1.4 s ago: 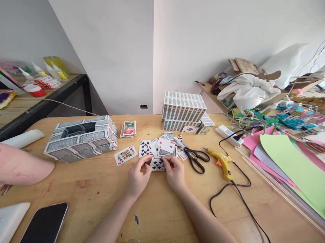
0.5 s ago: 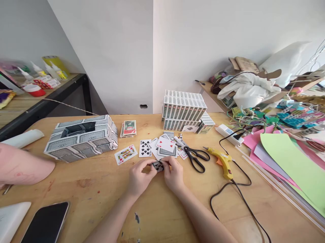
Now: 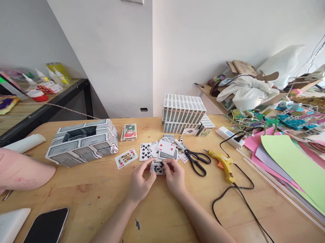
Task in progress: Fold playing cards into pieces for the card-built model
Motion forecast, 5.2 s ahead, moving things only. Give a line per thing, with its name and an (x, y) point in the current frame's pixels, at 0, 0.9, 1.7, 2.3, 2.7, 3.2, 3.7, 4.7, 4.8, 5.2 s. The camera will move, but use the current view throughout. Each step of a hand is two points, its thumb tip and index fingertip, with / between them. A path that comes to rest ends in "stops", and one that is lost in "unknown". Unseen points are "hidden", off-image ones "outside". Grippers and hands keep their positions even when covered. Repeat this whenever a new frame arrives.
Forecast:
left hand: (154, 169)/(156, 160) (152, 165)/(154, 163) (151, 164)/(152, 160) (155, 168)/(163, 168) (152, 165)/(155, 163) (158, 172)/(156, 173) (157, 172)/(158, 172) (156, 180)/(155, 180) stops
right hand: (165, 164)/(163, 165) (158, 167)/(158, 166) (158, 166)/(154, 167) (162, 163)/(159, 165) (173, 156)/(171, 159) (165, 163)/(167, 164) (165, 160)/(166, 159) (160, 167)/(156, 164) stops

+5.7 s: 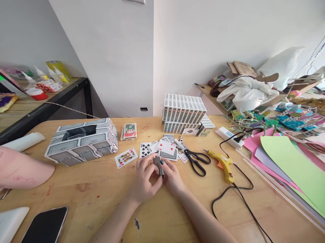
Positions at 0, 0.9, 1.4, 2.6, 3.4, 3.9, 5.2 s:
left hand: (158, 175)/(158, 176) (157, 169)/(154, 163) (160, 173)/(159, 156) (154, 169)/(155, 155) (152, 168)/(155, 154) (153, 170)/(158, 156) (145, 161)/(148, 170)
right hand: (162, 162)/(157, 158) (158, 170)/(163, 153) (165, 171)/(163, 156) (161, 162)/(158, 170) (158, 170)/(155, 159) (158, 169)/(155, 171) (161, 162)/(157, 165)

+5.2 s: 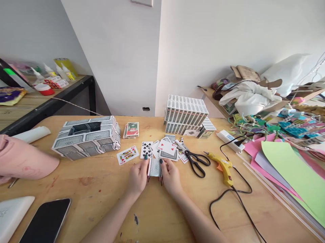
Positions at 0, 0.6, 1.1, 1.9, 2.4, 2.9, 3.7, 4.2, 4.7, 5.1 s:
red face playing card: (127, 155) (133, 155) (132, 152) (160, 153) (164, 152) (158, 151) (158, 153) (158, 154) stops
ten of spades playing card: (147, 149) (147, 149) (147, 149) (146, 150) (147, 149) (157, 157) stops
left hand: (146, 159)/(149, 168) (135, 158)/(130, 150) (132, 153)/(130, 151) (144, 151)/(143, 145) (139, 148)/(138, 150) (150, 151)/(148, 150) (157, 156)/(156, 150) (147, 145)/(151, 150) (154, 152)/(154, 155) (153, 152)/(153, 155)
right hand: (161, 161)/(158, 164) (163, 162)/(160, 162) (159, 155)/(158, 158) (162, 153)/(164, 160) (164, 152)/(166, 159) (165, 153)/(162, 153) (161, 155)/(162, 153) (161, 155)/(162, 153) (164, 152)/(167, 158) (163, 153)/(165, 157)

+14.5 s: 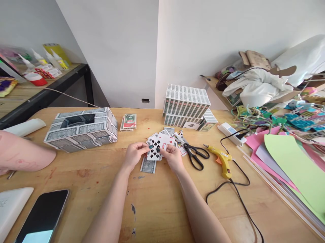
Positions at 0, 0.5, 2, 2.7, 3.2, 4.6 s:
ten of spades playing card: (154, 150) (155, 149) (159, 143) (163, 146) (165, 146) (168, 146)
left hand: (152, 147)/(151, 150) (152, 147)/(150, 149) (154, 147)/(154, 151) (158, 150)/(158, 153) (160, 152)/(160, 155) (161, 153)/(163, 157)
right hand: (159, 149)/(163, 152) (159, 148)/(163, 152) (166, 145)/(164, 141) (167, 144)/(165, 142) (168, 145)/(168, 139) (171, 144)/(169, 142)

